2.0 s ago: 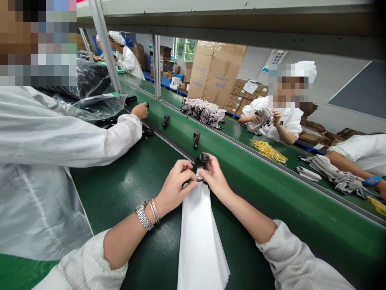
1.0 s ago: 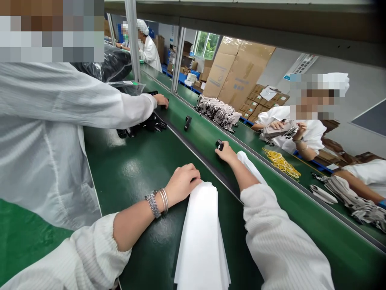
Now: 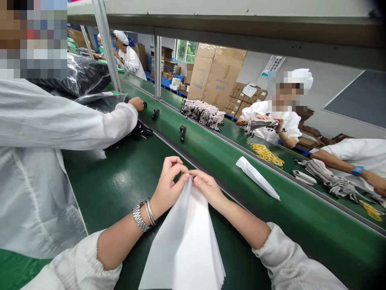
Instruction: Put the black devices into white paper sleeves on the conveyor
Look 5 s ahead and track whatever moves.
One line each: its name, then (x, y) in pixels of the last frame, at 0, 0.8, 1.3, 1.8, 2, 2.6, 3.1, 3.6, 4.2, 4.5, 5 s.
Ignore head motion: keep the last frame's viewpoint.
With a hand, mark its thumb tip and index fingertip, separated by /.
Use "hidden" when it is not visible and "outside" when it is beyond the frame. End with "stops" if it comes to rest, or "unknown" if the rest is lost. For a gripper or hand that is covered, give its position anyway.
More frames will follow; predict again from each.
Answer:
black device: (183, 133) (183, 133) (183, 133) (203, 144) (204, 142) (207, 164) hidden hidden hidden hidden hidden
black device: (156, 114) (156, 114) (156, 114) (156, 114) (156, 114) (156, 114) (156, 114) (156, 114) (191, 136) (202, 139) (206, 163)
white paper sleeve: (169, 234) (265, 186) stops
white paper sleeve: hidden (195, 234) (195, 234) (195, 234) (195, 234) (196, 237) (211, 196) (255, 177) stops
left hand: (187, 174)/(188, 177) (189, 178)/(188, 183) (191, 185)/(187, 187) (188, 180)/(186, 187) (189, 184)/(186, 188) (194, 183)/(191, 186) (186, 172)/(185, 178) (189, 181)/(187, 183) (189, 179)/(188, 185) (189, 181)/(188, 183) (194, 181)/(192, 184)
right hand: (195, 179)/(188, 178) (227, 159)/(223, 156) (210, 170)/(205, 171) (200, 152)/(204, 145) (205, 148)/(207, 142) (201, 169)/(209, 149) (210, 161)/(205, 167) (218, 164)/(214, 157) (188, 144)/(188, 142) (200, 145)/(205, 137) (199, 171)/(200, 156)

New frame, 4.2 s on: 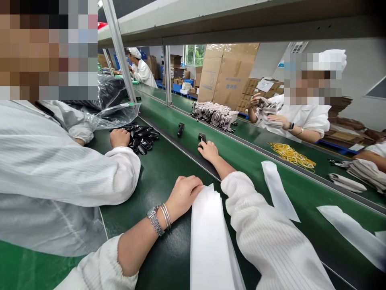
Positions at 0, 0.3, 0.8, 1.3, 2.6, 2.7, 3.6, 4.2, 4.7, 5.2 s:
black device: (202, 140) (214, 143) (220, 177) hidden hidden hidden hidden hidden hidden hidden
black device: (180, 130) (180, 130) (180, 130) (180, 130) (203, 144) (208, 146) hidden hidden hidden hidden
white paper sleeve: (209, 238) (209, 241) (207, 245) (235, 193) hidden hidden hidden hidden hidden hidden
white paper sleeve: hidden hidden hidden (211, 249) (210, 242) (209, 244) (211, 222) (296, 192) stops
left hand: (202, 185)/(201, 192) (202, 187)/(201, 190) (207, 188)/(206, 192) (198, 175)/(197, 182) (201, 185)/(201, 189) (201, 184)/(200, 188) (196, 176)/(196, 182) (201, 181)/(201, 185) (203, 182)/(203, 188) (203, 182)/(203, 189)
right hand: (200, 148)/(200, 145) (213, 148)/(217, 139) (212, 177)/(212, 160) (231, 158)/(227, 165) (208, 149)/(207, 146) (210, 151)/(212, 145) (213, 177)/(207, 180) (225, 172)/(220, 171) (220, 176)/(215, 179) (220, 176)/(215, 180)

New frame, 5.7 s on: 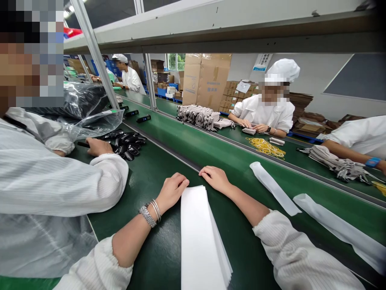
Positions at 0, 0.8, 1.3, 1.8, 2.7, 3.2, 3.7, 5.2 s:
left hand: (188, 179)/(189, 185) (188, 179)/(189, 186) (189, 180)/(189, 187) (188, 181)/(188, 188) (188, 182)/(188, 189) (188, 182)/(188, 188) (189, 180)/(189, 186) (185, 186)/(185, 193)

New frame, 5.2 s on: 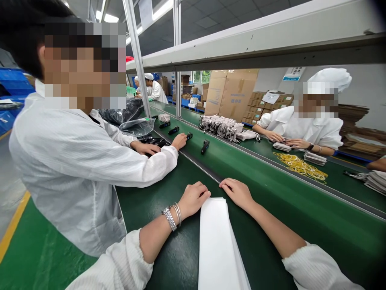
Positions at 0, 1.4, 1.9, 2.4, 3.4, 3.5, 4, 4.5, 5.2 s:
black device: (205, 147) (205, 147) (205, 147) (230, 158) hidden hidden hidden hidden hidden
black device: (188, 138) (188, 138) (188, 138) (188, 138) (188, 138) (188, 138) (188, 138) (235, 161) hidden
white paper sleeve: (217, 243) (217, 243) (217, 243) (225, 232) (225, 227) (230, 224) (294, 228) (383, 233) (383, 233)
white paper sleeve: hidden hidden hidden hidden hidden hidden (222, 248) (223, 242) (220, 231)
left hand: (209, 192)/(209, 199) (214, 189)/(213, 196) (215, 200)/(212, 196) (213, 188)/(212, 196) (214, 183)/(213, 188) (214, 181)/(212, 187) (213, 192)/(211, 197) (215, 189)/(216, 194) (213, 181)/(212, 185)
right hand: (224, 185)/(221, 189) (227, 182)/(224, 186) (229, 174)/(227, 172) (232, 162)/(235, 156) (215, 198)/(215, 200) (219, 189)/(218, 195) (243, 163)/(242, 159) (233, 163)/(238, 157) (217, 190)/(215, 196)

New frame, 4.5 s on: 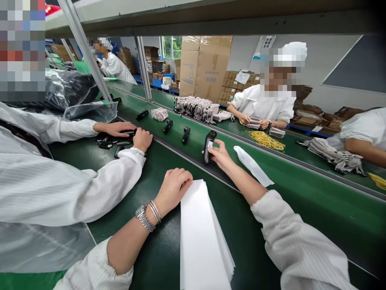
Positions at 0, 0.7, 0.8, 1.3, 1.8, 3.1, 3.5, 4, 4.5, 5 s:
black device: (186, 135) (186, 135) (186, 135) (203, 141) (207, 150) hidden hidden hidden hidden hidden
black device: (168, 126) (168, 126) (168, 126) (168, 126) (168, 126) (200, 138) (208, 142) (201, 162) hidden hidden
white paper sleeve: (200, 234) (193, 233) (199, 209) (274, 177) stops
white paper sleeve: hidden hidden hidden (200, 234) (202, 235) (380, 241) stops
white paper sleeve: hidden hidden hidden hidden hidden (200, 235) (199, 235) (200, 237) (199, 205) (229, 160)
left hand: (190, 180)/(191, 184) (186, 173)/(186, 177) (186, 173)/(184, 178) (189, 178)/(188, 184) (191, 180)/(191, 183) (187, 184)/(184, 188) (187, 181)/(183, 188) (193, 182)/(190, 184) (184, 171)/(183, 176) (188, 178)/(183, 187)
right hand: (208, 148)/(212, 141) (190, 183)/(190, 188) (199, 166)/(197, 171) (201, 148)/(203, 143) (205, 157)/(211, 141) (196, 148)/(196, 143) (208, 145)/(211, 136) (197, 166)/(204, 146) (198, 162)/(195, 168) (195, 150)/(192, 140)

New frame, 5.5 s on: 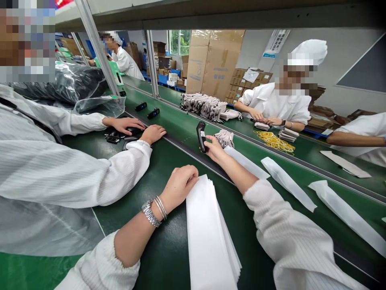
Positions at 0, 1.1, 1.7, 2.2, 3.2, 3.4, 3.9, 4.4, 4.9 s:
white paper sleeve: (207, 232) (212, 194) (228, 156) (265, 177) stops
white paper sleeve: hidden hidden (239, 188) (242, 189) (208, 252) (209, 254) (209, 247) (209, 232) (208, 240)
left hand: (197, 177)/(197, 181) (193, 168)/(192, 174) (199, 179)/(196, 182) (201, 180)/(198, 183) (197, 177)/(197, 183) (203, 184)/(198, 187) (198, 182)/(197, 186) (197, 181)/(196, 186) (196, 181)/(191, 183)
right hand: (204, 143)/(205, 136) (207, 153)/(206, 157) (225, 150)/(223, 149) (246, 184)/(247, 187) (207, 243)/(211, 245) (207, 243)/(212, 245) (211, 263)/(201, 248) outside (207, 156)/(208, 155)

